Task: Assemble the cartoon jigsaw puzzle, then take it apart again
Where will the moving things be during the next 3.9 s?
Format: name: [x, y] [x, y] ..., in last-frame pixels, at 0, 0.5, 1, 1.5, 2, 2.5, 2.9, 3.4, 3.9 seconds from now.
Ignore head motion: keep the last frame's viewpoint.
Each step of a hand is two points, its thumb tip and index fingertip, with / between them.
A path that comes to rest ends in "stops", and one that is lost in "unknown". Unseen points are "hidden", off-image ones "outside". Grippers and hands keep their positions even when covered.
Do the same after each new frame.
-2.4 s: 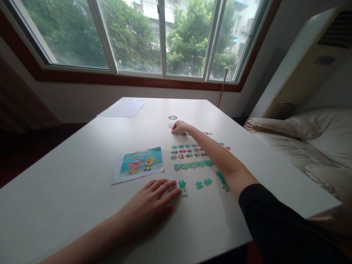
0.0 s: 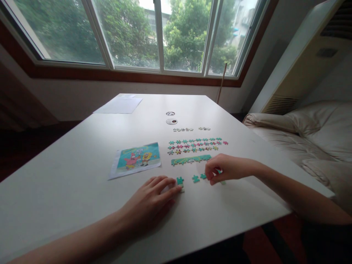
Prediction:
teal edge puzzle piece: [211, 181] [182, 177] [180, 178] [181, 176] [181, 177] [184, 179] [175, 175] stops
teal edge puzzle piece: [196, 179] [196, 179] [196, 179] [196, 178] [194, 170] [189, 168] [183, 172] stops
short teal puzzle strip: [180, 184] [182, 187] [183, 188] [183, 187] [183, 188] stops
left hand: [169, 198]/[183, 190] [172, 202]/[185, 193] [172, 202]/[185, 193] [172, 202]/[185, 193] [172, 206]/[184, 197] [173, 209]/[187, 200] stops
right hand: [212, 185]/[209, 182] [180, 177]/[178, 174] [179, 179]/[178, 175] [198, 177]/[195, 174] [196, 173]/[192, 170] [190, 170]/[190, 168] [184, 173]/[184, 171] [184, 173]/[185, 172] [186, 173]/[186, 173]

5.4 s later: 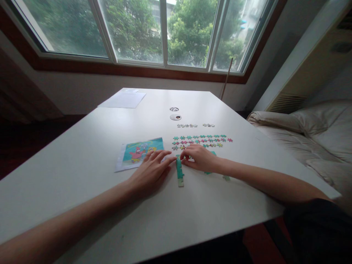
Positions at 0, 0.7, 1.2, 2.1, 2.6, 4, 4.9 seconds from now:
teal edge puzzle piece: [208, 172] [208, 172] [212, 169] [219, 156] stops
short teal puzzle strip: [226, 177] [226, 177] [226, 177] [223, 167] stops
left hand: [168, 166]/[177, 160] [168, 166]/[176, 162] [170, 170]/[177, 166] [230, 196]/[231, 184] [231, 198]/[231, 185] stops
right hand: [183, 161]/[182, 161] [200, 165]/[199, 164] [212, 171]/[214, 168] [220, 158]/[216, 156] [219, 158]/[215, 156] [217, 160]/[218, 157] [221, 157]/[217, 154]

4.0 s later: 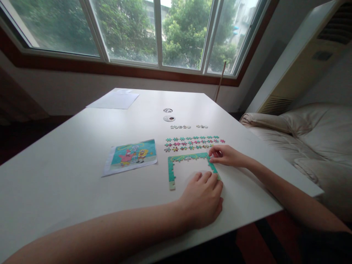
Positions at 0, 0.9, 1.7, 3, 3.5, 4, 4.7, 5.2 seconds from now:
left hand: [222, 200]/[222, 188] [224, 203]/[222, 187] [170, 183]/[171, 159] stops
right hand: [210, 162]/[211, 158] [214, 158]/[210, 155] [219, 180]/[206, 155] [218, 182]/[205, 156] [218, 182]/[206, 156] [218, 182]/[206, 156] [218, 178]/[205, 155] [204, 128]/[200, 127]

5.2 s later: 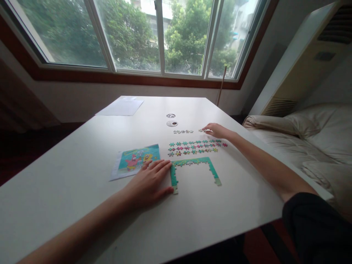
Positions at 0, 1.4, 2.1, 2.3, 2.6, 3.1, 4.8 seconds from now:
yellow-green puzzle piece: [201, 131] [219, 162] stops
pale green puzzle piece: [175, 132] [175, 132] [175, 132] [175, 132] [175, 132] [195, 147] [222, 161]
left hand: [172, 188]/[174, 165] [172, 185]/[174, 164] [174, 135]/[173, 131] [176, 132]/[175, 129] [177, 131]/[175, 129] [195, 146]/[193, 146] unknown
right hand: [206, 133]/[202, 131] [221, 164]/[222, 162] [217, 159]/[216, 159] [217, 158]/[216, 159] [215, 157]/[215, 158] [210, 153]/[208, 153] [221, 161]/[225, 162]

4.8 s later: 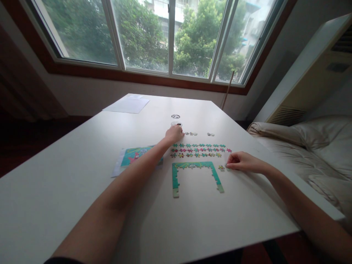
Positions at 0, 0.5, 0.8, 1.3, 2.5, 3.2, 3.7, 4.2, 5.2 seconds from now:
pale green puzzle piece: hidden [181, 134] [193, 147] [209, 166] [235, 168] stops
dark-patterned green puzzle piece: [187, 133] [187, 133] [187, 133] [187, 133] [187, 133] [188, 135] [199, 145] [212, 166] [228, 175]
right hand: [226, 167]/[229, 168] [224, 160]/[224, 161] [214, 162]/[215, 164] [210, 169]/[211, 174] [235, 169]/[242, 174] [229, 156]/[234, 161] [222, 159]/[223, 164] [216, 167]/[215, 170] [230, 174]/[236, 178]

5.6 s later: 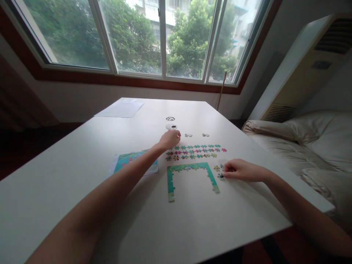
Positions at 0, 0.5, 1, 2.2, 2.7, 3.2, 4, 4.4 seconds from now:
pale green puzzle piece: [186, 135] [186, 136] [186, 138] [224, 166] [228, 174] stops
pale green puzzle piece: [190, 136] [190, 136] [190, 136] [190, 136] [190, 136] [190, 137] [213, 158] [232, 169]
right hand: [223, 175]/[229, 179] [220, 170]/[228, 174] [215, 167]/[218, 171] [226, 169]/[232, 172] [231, 179]/[236, 182] [229, 173]/[234, 179] [214, 161]/[214, 164] [231, 169]/[234, 173]

